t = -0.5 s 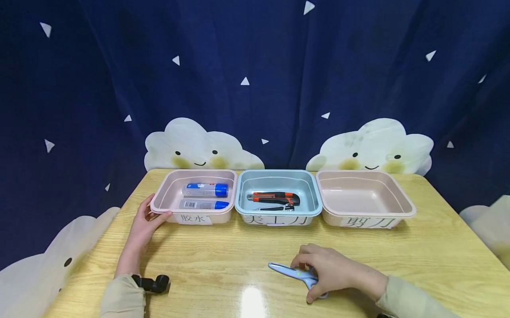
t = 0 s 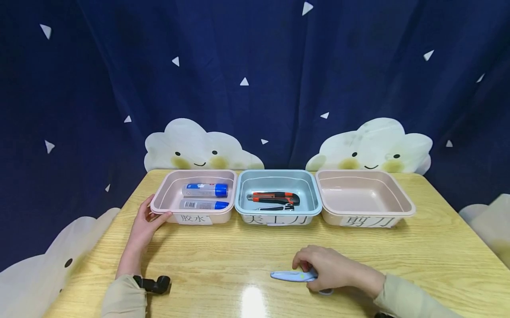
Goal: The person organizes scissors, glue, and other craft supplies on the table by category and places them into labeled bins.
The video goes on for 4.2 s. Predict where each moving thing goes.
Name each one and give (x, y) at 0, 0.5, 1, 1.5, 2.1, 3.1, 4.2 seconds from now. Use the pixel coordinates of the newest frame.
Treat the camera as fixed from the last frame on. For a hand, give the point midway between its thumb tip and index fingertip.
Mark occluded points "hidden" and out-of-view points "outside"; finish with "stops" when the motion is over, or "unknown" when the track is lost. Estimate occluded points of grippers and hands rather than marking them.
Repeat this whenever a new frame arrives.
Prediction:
light blue scissors: (304, 277) (307, 274) (318, 250) (338, 218) (350, 197) (349, 194) (349, 200)
right hand: (304, 277) (310, 275) (321, 249) (341, 219) (355, 197) (353, 196) (353, 201)

